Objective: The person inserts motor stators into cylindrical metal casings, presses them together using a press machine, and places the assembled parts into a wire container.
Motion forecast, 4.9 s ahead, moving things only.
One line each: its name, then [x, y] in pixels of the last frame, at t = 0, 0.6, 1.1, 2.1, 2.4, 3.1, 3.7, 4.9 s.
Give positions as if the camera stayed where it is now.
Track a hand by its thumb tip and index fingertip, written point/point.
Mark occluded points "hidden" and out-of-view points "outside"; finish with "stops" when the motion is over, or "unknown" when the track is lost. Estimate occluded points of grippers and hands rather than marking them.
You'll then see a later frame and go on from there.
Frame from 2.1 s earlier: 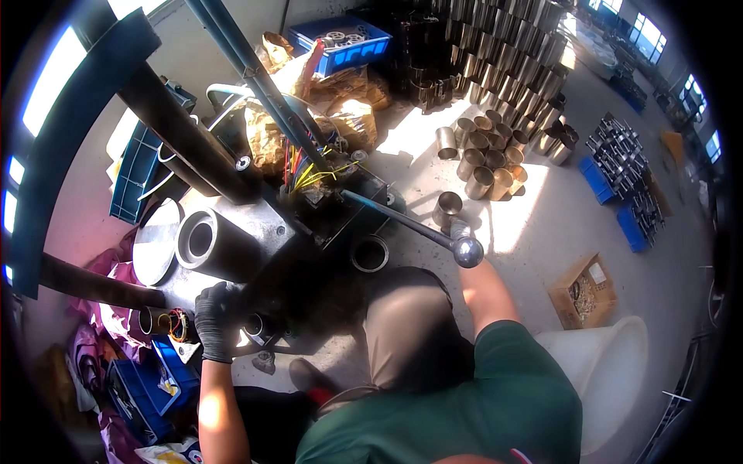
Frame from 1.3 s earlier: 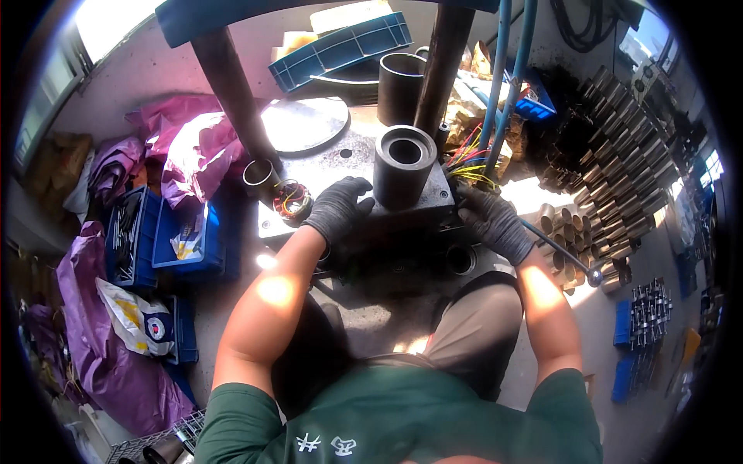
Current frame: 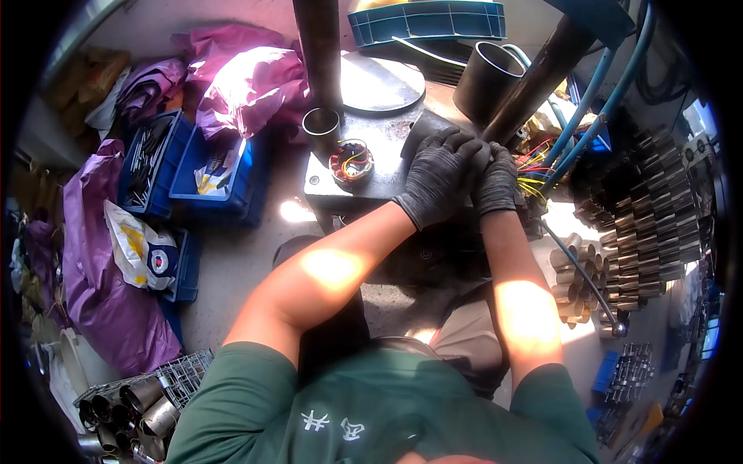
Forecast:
wide dark steel sleeve: [432, 142] [419, 141] [441, 153] [416, 124] [428, 114] stops
narrow thick-walled steel pressing tube: hidden [488, 184] [511, 175] [498, 161] stops
motor stator with red windings: [352, 164] [352, 164] [352, 164] [352, 164] [352, 164] [385, 160] [490, 192] [508, 238]
left hand: [470, 171]/[477, 146] [466, 161]/[465, 138] [441, 148]/[447, 133] [426, 158]/[412, 141] [422, 157]/[412, 138] [395, 178]/[389, 152] [454, 174]/[485, 182] [479, 247]/[502, 237]
right hand: [494, 141]/[479, 142] [514, 171]/[510, 176] [528, 165]/[544, 151] [548, 178]/[545, 149] [543, 176]/[541, 161] [502, 217]/[497, 193] [506, 208]/[498, 177] [501, 245]/[497, 205]

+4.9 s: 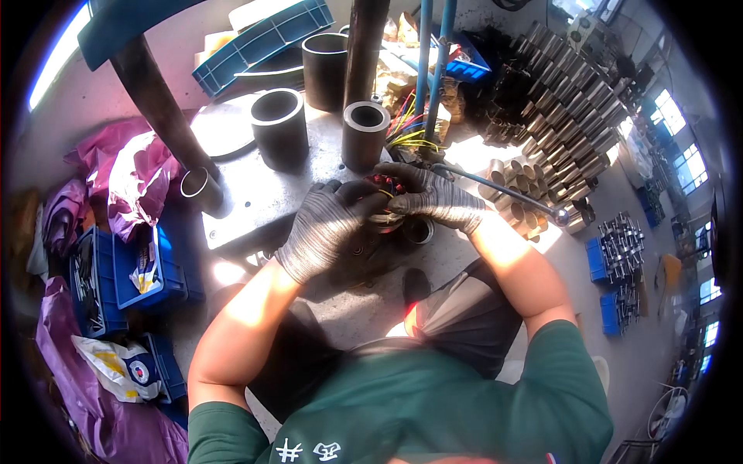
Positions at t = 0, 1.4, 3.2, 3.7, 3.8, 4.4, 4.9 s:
left hand: [370, 220]/[381, 199] [351, 262]/[363, 244] outside outside outside unknown
right hand: [389, 207]/[374, 173] [537, 410]/[541, 410] [356, 215]/[346, 214] [374, 230]/[357, 225] [376, 232]/[359, 226] [381, 234]/[361, 229] [375, 241]/[347, 230]

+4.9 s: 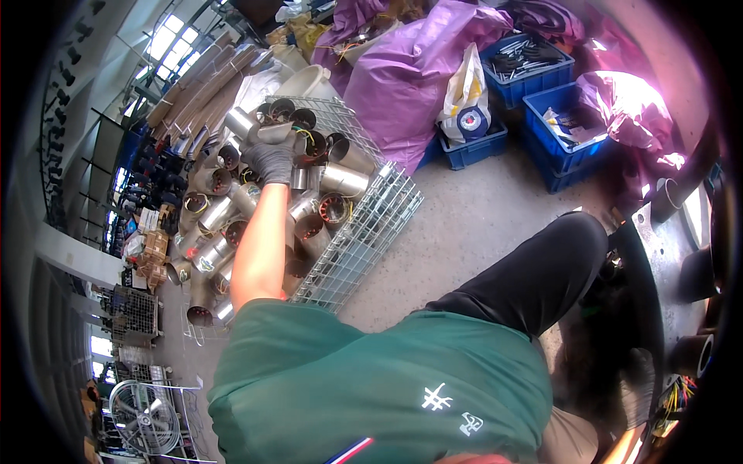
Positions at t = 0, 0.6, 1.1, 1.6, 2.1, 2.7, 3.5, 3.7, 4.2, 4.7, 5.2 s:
labelled steel motor casing with wired stator: [282, 142] [653, 159] [685, 347] hidden hidden hidden hidden hidden hidden hidden hidden
left hand: [289, 132]/[257, 123] [647, 120]/[664, 133] [699, 290]/[694, 339] [698, 267]/[697, 329] [668, 371]/[673, 363] [638, 384]/[645, 374] [627, 379]/[636, 369] [625, 384]/[638, 374] [635, 373]/[647, 364] unknown
right hand: [622, 377]/[634, 350] [644, 355]/[687, 322] unknown

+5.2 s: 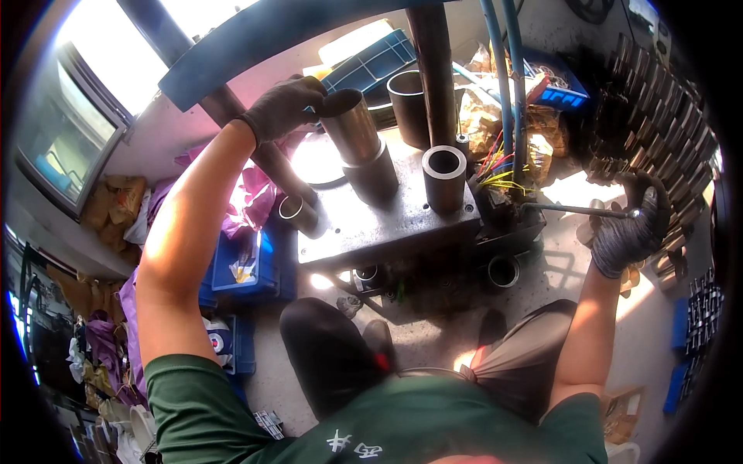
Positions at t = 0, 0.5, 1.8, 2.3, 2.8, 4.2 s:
labelled steel motor casing with wired stator: [349, 126] [350, 127] [371, 208] [352, 196] [350, 207] [384, 224]
press lever with ball knob: [578, 210] [576, 228] [576, 235] stops
left hand: [315, 116]/[329, 108] [333, 119]/[335, 104] [354, 228]/[353, 210] [350, 220]/[347, 201] [370, 245]/[370, 225] [372, 214]/[369, 206]
right hand: [648, 194]/[646, 176] [646, 220]/[655, 190] [451, 240]/[452, 213] [409, 248]/[406, 233] [443, 295]/[443, 286] [395, 267]/[401, 257]

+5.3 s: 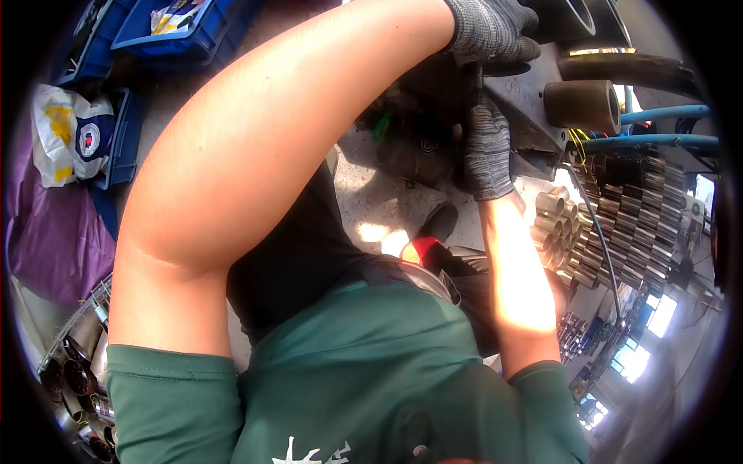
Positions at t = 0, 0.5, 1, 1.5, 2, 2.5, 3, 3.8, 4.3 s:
labelled steel motor casing with wired stator: [497, 63] [486, 62] [478, 59] [484, 61] [488, 48] [488, 23] outside hidden outside
left hand: [522, 55]/[508, 39] [518, 52]/[504, 36] [512, 46]/[499, 32] [515, 47]/[502, 33] [520, 51]/[508, 37] [522, 9]/[511, 5] outside unknown
right hand: [461, 103]/[462, 89] [470, 98]/[459, 87] [453, 111]/[450, 88] [463, 91]/[455, 89] [436, 166]/[441, 157] [438, 181]/[443, 172] [469, 197]/[470, 176] [469, 209]/[455, 193] [483, 202]/[466, 183]

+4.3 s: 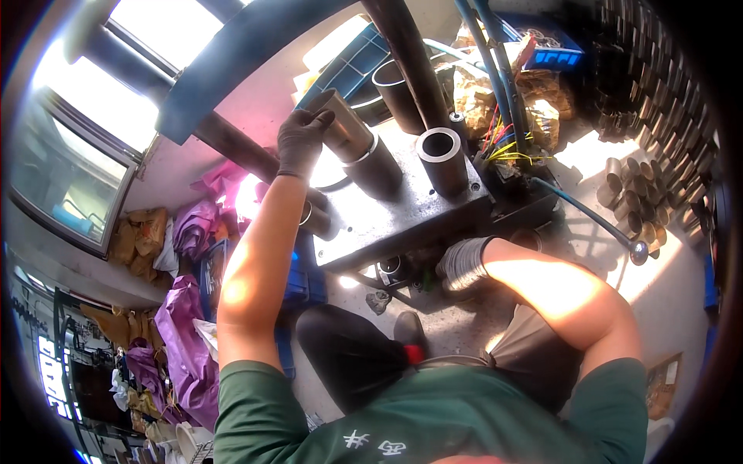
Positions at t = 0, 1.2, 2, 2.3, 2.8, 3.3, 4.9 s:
narrow thick-walled steel pressing tube: [442, 161] [442, 161] [456, 156] [454, 162] [325, 95] [321, 81] [314, 97]
labelled steel motor casing with wired stator: [341, 128] [346, 125] [356, 122] [361, 121] [349, 126] [350, 127] [343, 131]
left hand: [332, 115]/[324, 122] [343, 122]/[331, 121] [369, 185]/[358, 175] [376, 184]/[365, 173] [374, 181]/[360, 164] [378, 177]/[367, 163] [330, 202]/[291, 200]
right hand: [458, 288]/[454, 283] [438, 263]/[426, 250] [463, 144]/[458, 135] [447, 169]/[463, 139] [346, 108]/[363, 48] [319, 64]/[336, 29] [539, 167]/[542, 161]

